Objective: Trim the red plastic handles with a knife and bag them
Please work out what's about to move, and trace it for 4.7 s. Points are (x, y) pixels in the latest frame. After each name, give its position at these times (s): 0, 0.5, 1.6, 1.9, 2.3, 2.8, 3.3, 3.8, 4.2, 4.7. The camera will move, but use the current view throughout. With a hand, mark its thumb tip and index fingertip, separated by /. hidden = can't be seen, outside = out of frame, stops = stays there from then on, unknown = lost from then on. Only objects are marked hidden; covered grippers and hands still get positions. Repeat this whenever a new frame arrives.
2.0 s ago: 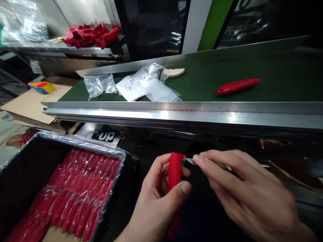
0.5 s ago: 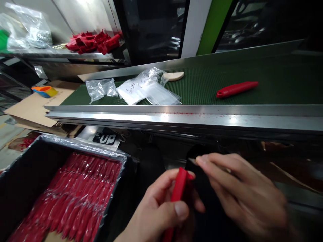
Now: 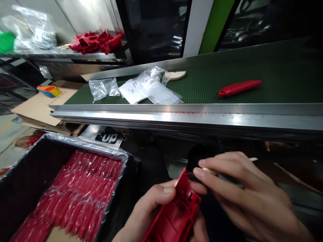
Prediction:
red plastic handle: (173, 216) (170, 217) (161, 181) (162, 174) (164, 172) (158, 167) (147, 170) (145, 174) (138, 158) (141, 149)
trimming knife with cream handle: (220, 169) (216, 166) hidden hidden (203, 206) (224, 166) (256, 101) (254, 103) stops
left hand: (173, 187)/(203, 194) (170, 186)/(204, 194) (153, 152)/(171, 145) (151, 146)/(168, 139) (153, 145)/(168, 138) (151, 141)/(164, 136) (154, 154)/(151, 148) (148, 160)/(143, 145) (120, 154)/(124, 149) (120, 155)/(124, 151)

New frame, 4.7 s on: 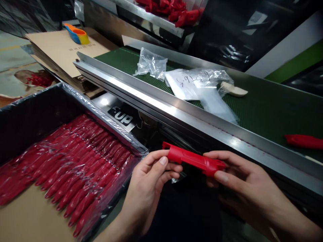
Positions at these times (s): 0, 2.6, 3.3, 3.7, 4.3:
red plastic handle: (194, 160) (220, 214) (250, 206) (253, 225) (233, 219)
small clear plastic bag: hidden (249, 206) (222, 209) (230, 190) (222, 199)
left hand: (167, 157)/(171, 152) (254, 220)/(230, 213) (210, 194)/(210, 176) (213, 184)/(208, 186) (214, 191)/(218, 192)
right hand: (211, 173)/(204, 158) (253, 219)/(246, 222) outside outside outside

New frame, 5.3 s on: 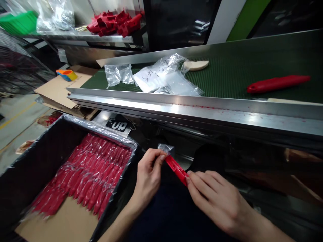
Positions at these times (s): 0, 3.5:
red plastic handle: (278, 83) (220, 149)
left hand: (163, 155)/(166, 156) (182, 153)/(181, 140)
right hand: (199, 190)/(187, 184) (285, 161)/(283, 147)

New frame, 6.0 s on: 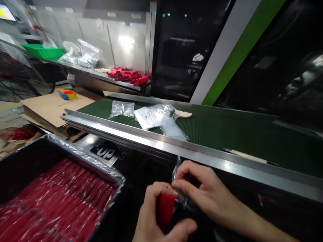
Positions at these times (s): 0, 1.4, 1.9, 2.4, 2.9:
red plastic handle: hidden (167, 212) (164, 208) (174, 213) hidden
small clear plastic bag: (180, 180) (186, 193) (185, 193) (180, 197) (175, 181)
right hand: (177, 173)/(179, 178) (187, 195)/(184, 194) (181, 204)/(178, 203) (182, 223)/(176, 219) unknown

